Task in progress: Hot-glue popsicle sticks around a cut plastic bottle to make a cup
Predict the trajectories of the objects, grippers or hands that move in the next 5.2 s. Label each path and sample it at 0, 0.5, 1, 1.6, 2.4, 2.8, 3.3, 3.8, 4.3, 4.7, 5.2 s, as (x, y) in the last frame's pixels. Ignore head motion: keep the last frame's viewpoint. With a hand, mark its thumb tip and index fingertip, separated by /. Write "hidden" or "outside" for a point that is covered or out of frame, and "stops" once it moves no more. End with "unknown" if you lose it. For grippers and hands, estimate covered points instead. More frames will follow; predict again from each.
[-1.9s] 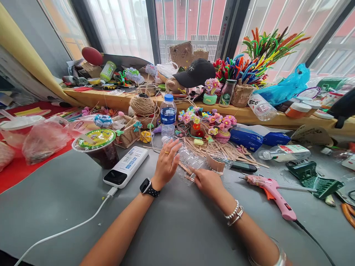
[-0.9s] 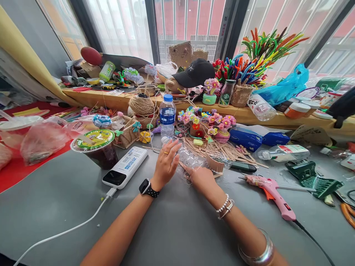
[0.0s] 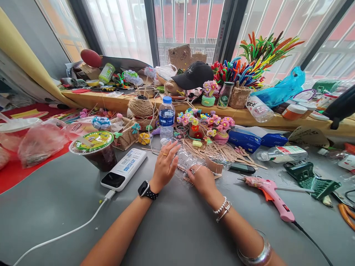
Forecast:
clear empty plastic bottle: (186, 159) (186, 159) (187, 158) (186, 159) (186, 159) (173, 161) (164, 153) (162, 147) (166, 148) stops
cut bottle cup with popsicle sticks: (215, 166) (215, 166) (215, 166) (215, 166) (215, 166) (215, 166) (215, 166) (215, 166) (215, 166) (215, 166) (213, 158)
left hand: (177, 158)/(181, 146) (177, 158)/(181, 146) (177, 157)/(182, 146) (177, 157)/(181, 146) (193, 177)/(198, 159) (173, 170)/(182, 158) (166, 162)/(171, 149) (165, 156)/(169, 144) (179, 161)/(185, 152) (224, 173)/(201, 146) (224, 164)/(204, 145)
right hand: (189, 171)/(190, 172) (188, 174)/(191, 175) (188, 172)/(191, 175) (186, 177)/(182, 167) (212, 190)/(214, 192) (217, 194)/(217, 194) (217, 193)/(216, 193) (213, 202)/(216, 187) (222, 194)/(220, 197) (221, 198)/(220, 200) (191, 213)/(177, 194)

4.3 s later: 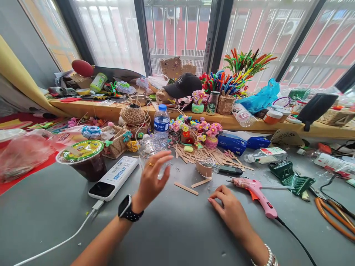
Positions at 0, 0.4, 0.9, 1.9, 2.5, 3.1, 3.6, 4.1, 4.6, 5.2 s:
cut bottle cup with popsicle sticks: (205, 167) (205, 167) (202, 162) (185, 152) (189, 153) (190, 159) (190, 161) (193, 162) stops
wooden popsicle stick: (186, 188) (186, 188) (186, 188) (184, 187) (203, 180) (207, 161) (201, 160) (200, 162) (201, 161) (206, 171)
left hand: (169, 167)/(174, 158) (213, 176)/(192, 151) (213, 168)/(195, 150) (170, 149)/(189, 148) (175, 151)/(190, 150) (192, 163)/(187, 153) (197, 164)/(188, 155) (199, 166)/(191, 157) (201, 170)/(189, 155) (197, 164)/(195, 158)
right hand: (212, 197)/(210, 201) (211, 201)/(210, 203) (182, 218)/(167, 200) (195, 193)/(192, 195) (221, 185)/(213, 187) (210, 177)/(211, 175) (203, 169)/(205, 166) (202, 171)/(205, 161) (203, 171)/(205, 171) (214, 168)/(210, 162)

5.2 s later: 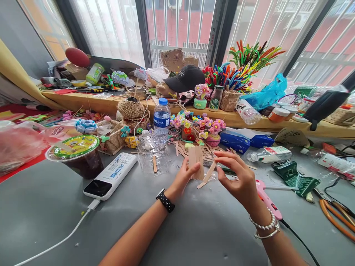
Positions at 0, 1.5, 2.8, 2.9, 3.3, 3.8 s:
cut bottle cup with popsicle sticks: (197, 161) (208, 161) (191, 146) (191, 146) (188, 145) (198, 153)
wooden popsicle stick: (210, 171) (218, 162) hidden hidden hidden hidden
wooden popsicle stick: (202, 185) (202, 185) (203, 183) (202, 183) (215, 165) (224, 161)
left hand: (199, 163)/(197, 156) (207, 172)/(203, 153) (174, 151)/(192, 147) (173, 150)/(191, 148) (171, 150)/(189, 147) (196, 166)/(193, 152)
right hand: (219, 168)/(215, 162) (220, 159)/(225, 147) (210, 180)/(204, 179) (208, 179)/(204, 182) (213, 166)/(214, 170) (223, 160)/(223, 163)

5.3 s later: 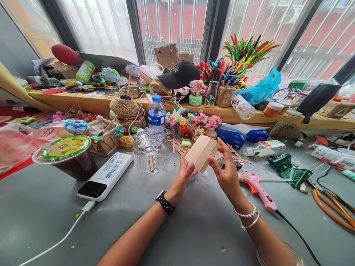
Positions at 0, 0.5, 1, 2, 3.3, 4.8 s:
wooden popsicle stick: (210, 157) (211, 158) (210, 161) (210, 159) (213, 160) (217, 162)
left hand: (195, 163)/(190, 152) (206, 174)/(190, 150) (198, 169)/(189, 149) (203, 172)/(188, 150) (206, 175)/(191, 151) (212, 182)/(188, 152)
right hand: (210, 158)/(219, 140) (211, 159)/(220, 141) (208, 162)/(218, 143) (207, 162)/(216, 145) (213, 156)/(211, 161) (218, 157)/(221, 147)

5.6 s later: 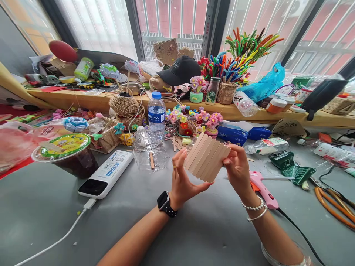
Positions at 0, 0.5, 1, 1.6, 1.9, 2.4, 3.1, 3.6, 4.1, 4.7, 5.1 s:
cut bottle cup with popsicle sticks: (206, 157) (204, 154) (187, 147) (194, 147) (174, 137) stops
wooden popsicle stick: (220, 163) (218, 163) (247, 146) (219, 155) (207, 169) (193, 176) (190, 179) (197, 179) (202, 183) stops
pink hot glue gun: (258, 183) (258, 183) (258, 183) (258, 183) (258, 183) (258, 183) (251, 178) (240, 174) (233, 173) stops
left hand: (211, 181)/(187, 152) (210, 178)/(188, 148) (195, 158)/(175, 146) (196, 161)/(184, 146) (204, 167)/(199, 161) (200, 174)/(198, 167) (192, 165)/(189, 170) (194, 173)/(190, 175) (197, 179)/(197, 181) (194, 185)/(198, 178) (195, 182)/(198, 181)
right hand: (224, 159)/(225, 150) (223, 152)/(227, 148) (245, 141)/(249, 142) (225, 147)/(231, 140) (208, 161)/(210, 148) (214, 165)/(214, 161) (251, 183)/(257, 187) (239, 179)/(243, 177) (232, 179)/(235, 178) (232, 178)/(236, 179) (230, 179)/(236, 176)

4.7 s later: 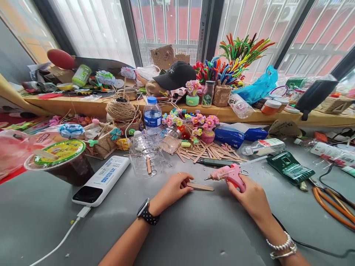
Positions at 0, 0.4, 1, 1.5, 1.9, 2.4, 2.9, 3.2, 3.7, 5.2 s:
left hand: (192, 189)/(195, 181) (193, 186)/(195, 185) (194, 187)/(195, 187) stops

